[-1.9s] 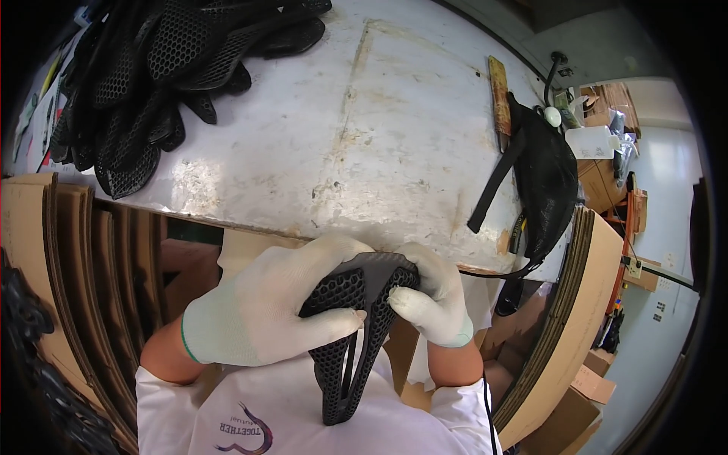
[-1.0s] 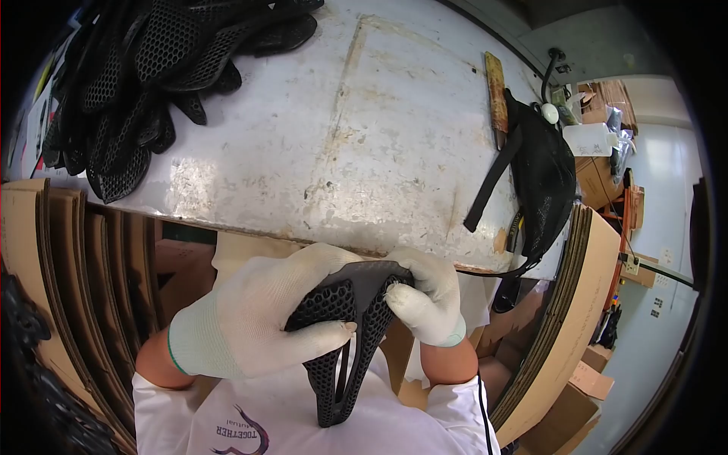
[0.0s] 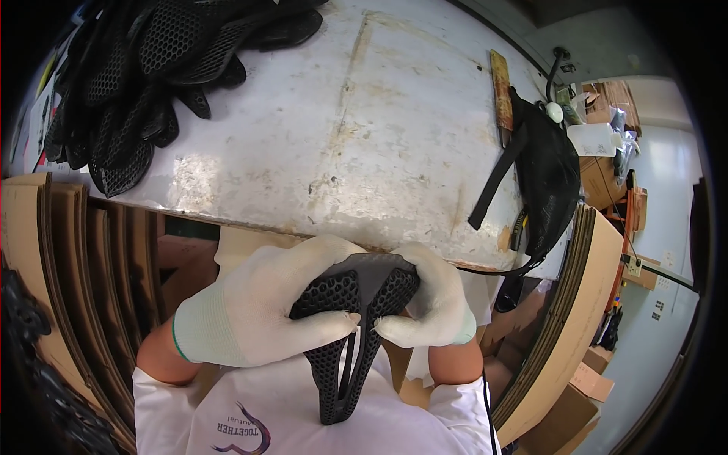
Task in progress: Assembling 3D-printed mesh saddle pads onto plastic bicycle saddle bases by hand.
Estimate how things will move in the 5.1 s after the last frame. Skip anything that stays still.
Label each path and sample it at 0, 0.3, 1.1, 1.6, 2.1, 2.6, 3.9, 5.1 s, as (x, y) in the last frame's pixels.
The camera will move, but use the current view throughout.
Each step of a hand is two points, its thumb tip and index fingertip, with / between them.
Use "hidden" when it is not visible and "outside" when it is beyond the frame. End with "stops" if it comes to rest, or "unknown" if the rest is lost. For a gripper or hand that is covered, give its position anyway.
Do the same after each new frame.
assembled black mesh saddle: (353, 324) (353, 324) (363, 322) (443, 258) (353, 142) (594, 303) hidden (605, 342)
left hand: (355, 328)/(358, 268) (350, 328)/(354, 267) (320, 330)/(318, 291) (382, 340)/(377, 279) (209, 162)/(202, 126) (226, 127)/(248, 123) (114, 46)/(96, 23) outside
right hand: (376, 329)/(376, 264) (370, 326)/(376, 272) (407, 271)/(363, 255) (468, 213)/(408, 212) (394, 251)/(383, 235) (578, 301)/(578, 288) (368, 200)/(363, 188) (541, 229)/(530, 214)

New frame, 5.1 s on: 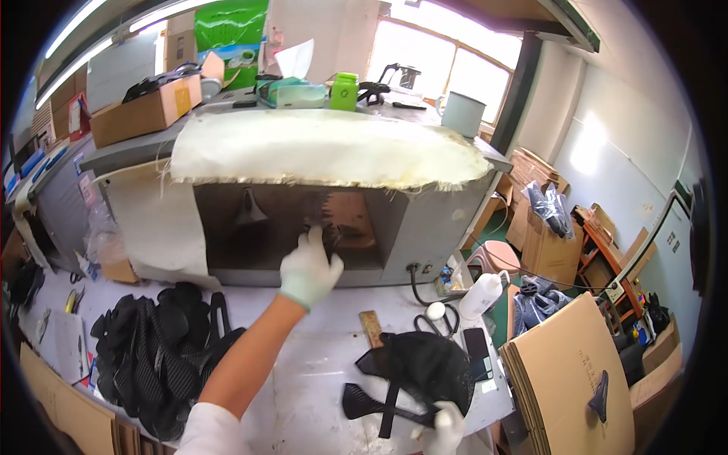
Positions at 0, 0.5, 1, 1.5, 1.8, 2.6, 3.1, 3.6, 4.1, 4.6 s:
black honeycomb mesh pad: (384, 407) (333, 231) (321, 214) stops
black honeycomb mesh pad: (322, 225) (293, 399) (293, 399) (293, 399) (293, 399) (293, 399) (293, 399) (293, 399) (290, 411) (193, 412)
black plastic saddle base: (250, 210) (250, 210) (250, 210) (273, 233) (303, 359) (299, 397) (345, 399) (375, 421) (355, 437) outside
black plastic saddle base: hidden hidden hidden hidden hidden hidden (216, 378) (256, 222) stops
left hand: (334, 262)/(315, 235) outside/(240, 430) (259, 453)/(247, 439) outside/(223, 446) outside unknown
right hand: (439, 410)/(429, 404) (384, 260)/(365, 262) (282, 236)/(281, 234) (293, 248)/(287, 249) (343, 381)/(331, 373) (346, 425)/(332, 415) (383, 434)/(370, 415) outside/(389, 438) outside outside

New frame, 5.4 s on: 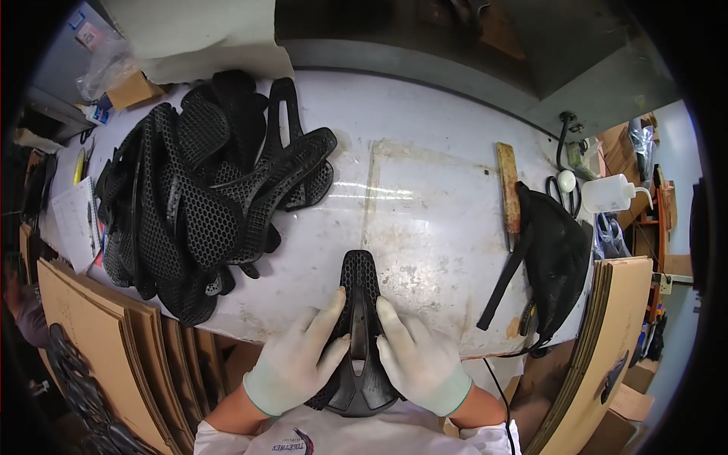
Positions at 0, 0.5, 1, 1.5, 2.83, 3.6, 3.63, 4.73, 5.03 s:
black honeycomb mesh pad: (359, 330) (359, 326) (360, 330) (358, 329) (367, 354) (371, 355) (370, 354) (358, 354) (356, 354)
black plastic saddle base: (359, 353) (358, 347) (359, 349) (357, 352) (360, 371) (363, 372) (362, 371) (357, 365) (358, 364)
left hand: (348, 344)/(337, 289) (342, 342)/(337, 293) (346, 355)/(340, 305) (345, 343)/(339, 291) (353, 314)/(358, 273) (354, 314)/(358, 275) (353, 314)/(357, 275) (351, 324)/(355, 280) (328, 414)/(331, 364)
right hand: (385, 343)/(383, 300) (382, 345)/(383, 303) (376, 358)/(379, 312) (370, 350)/(377, 305) (400, 419)/(382, 391) (385, 421)/(374, 391) (383, 419)/(372, 390) (384, 406)/(376, 378) (390, 392)/(379, 375)

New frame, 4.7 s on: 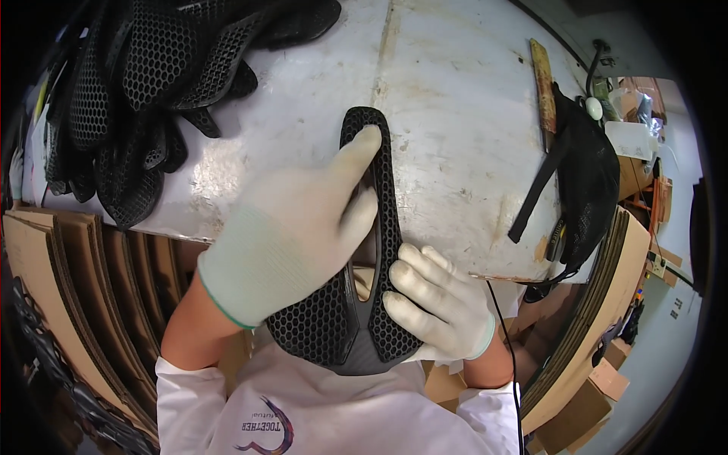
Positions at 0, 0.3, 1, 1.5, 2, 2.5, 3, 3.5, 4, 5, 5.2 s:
black honeycomb mesh pad: (364, 256) (360, 257) (361, 257) (360, 252) (357, 250) (357, 245) (359, 243) (358, 246) (355, 247) (353, 366) (352, 363)
black plastic saddle base: (362, 275) (363, 274) (365, 275) (365, 271) (361, 269) (358, 265) (359, 263) (359, 264) (359, 264) (353, 378) (352, 375)
left hand: (355, 210)/(365, 142) (316, 354)/(322, 272) (318, 367)/(327, 297) (322, 369)/(334, 300) (323, 365)/(332, 301) (306, 320)/(322, 304) (326, 354)/(336, 307) (366, 178)/(340, 114) (358, 222)/(325, 143) (346, 376)/(346, 287) (341, 379)/(338, 286)
right hand: (397, 341)/(388, 297) (405, 319)/(393, 293) (406, 319)/(390, 293) (403, 319)/(388, 295) (402, 319)/(389, 297) (399, 323)/(383, 300) (400, 320)/(383, 299) (390, 329)/(382, 291) (384, 334)/(380, 289) (368, 356)/(350, 300) (361, 382)/(342, 312)

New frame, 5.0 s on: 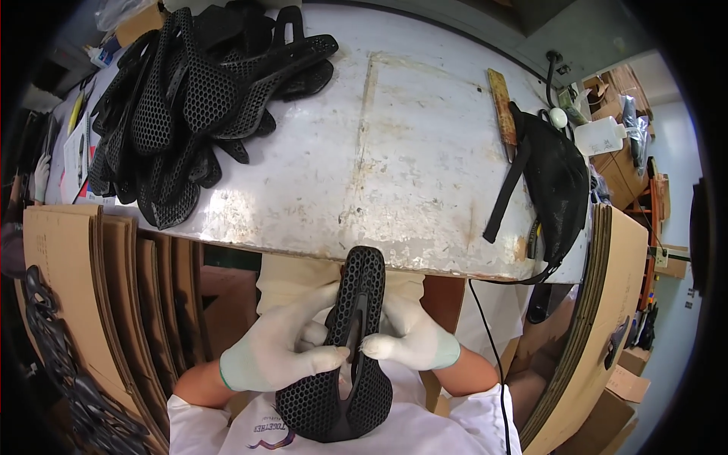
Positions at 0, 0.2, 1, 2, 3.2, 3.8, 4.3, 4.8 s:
black honeycomb mesh pad: (348, 353) (347, 348) (359, 383) (316, 378) (290, 346) (303, 351) (327, 349) (334, 358)
black plastic saddle base: (348, 364) (347, 359) (346, 351) (316, 338) (289, 322) (306, 330) (323, 330) (330, 339)
left hand: (341, 358)/(342, 285) (336, 358)/(334, 283) (342, 378)/(349, 351) (319, 371)/(330, 353) (325, 351)/(338, 344) (192, 376)/(231, 321) (229, 354)/(275, 328) (242, 347)/(279, 332)
right hand: (360, 338)/(346, 298) (354, 361)/(338, 307) (346, 400)/(385, 362) (323, 412)/(361, 380) (329, 376)/(358, 355) (410, 365)/(404, 340) (433, 375)/(433, 341) (411, 394)/(422, 353)

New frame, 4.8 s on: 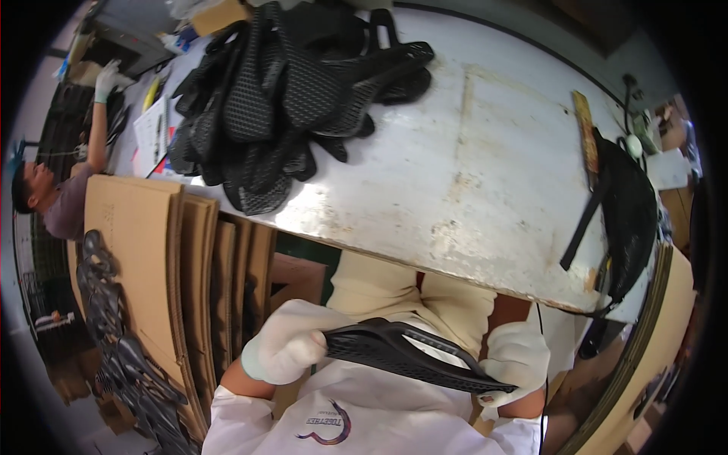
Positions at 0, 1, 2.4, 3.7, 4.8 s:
black honeycomb mesh pad: (404, 362) (418, 345) (411, 313) (410, 300) (415, 299)
black plastic saddle base: (404, 344) (436, 313) (424, 283) (431, 272) (436, 272)
left hand: (323, 342)/(355, 331) (402, 382)/(407, 324) (393, 322)/(388, 297) (411, 314)/(389, 279) (421, 303)/(390, 278)
right hand: (464, 406)/(482, 368) (425, 350)/(476, 305) (425, 328)/(487, 322) (428, 317)/(488, 299) (437, 313)/(490, 291)

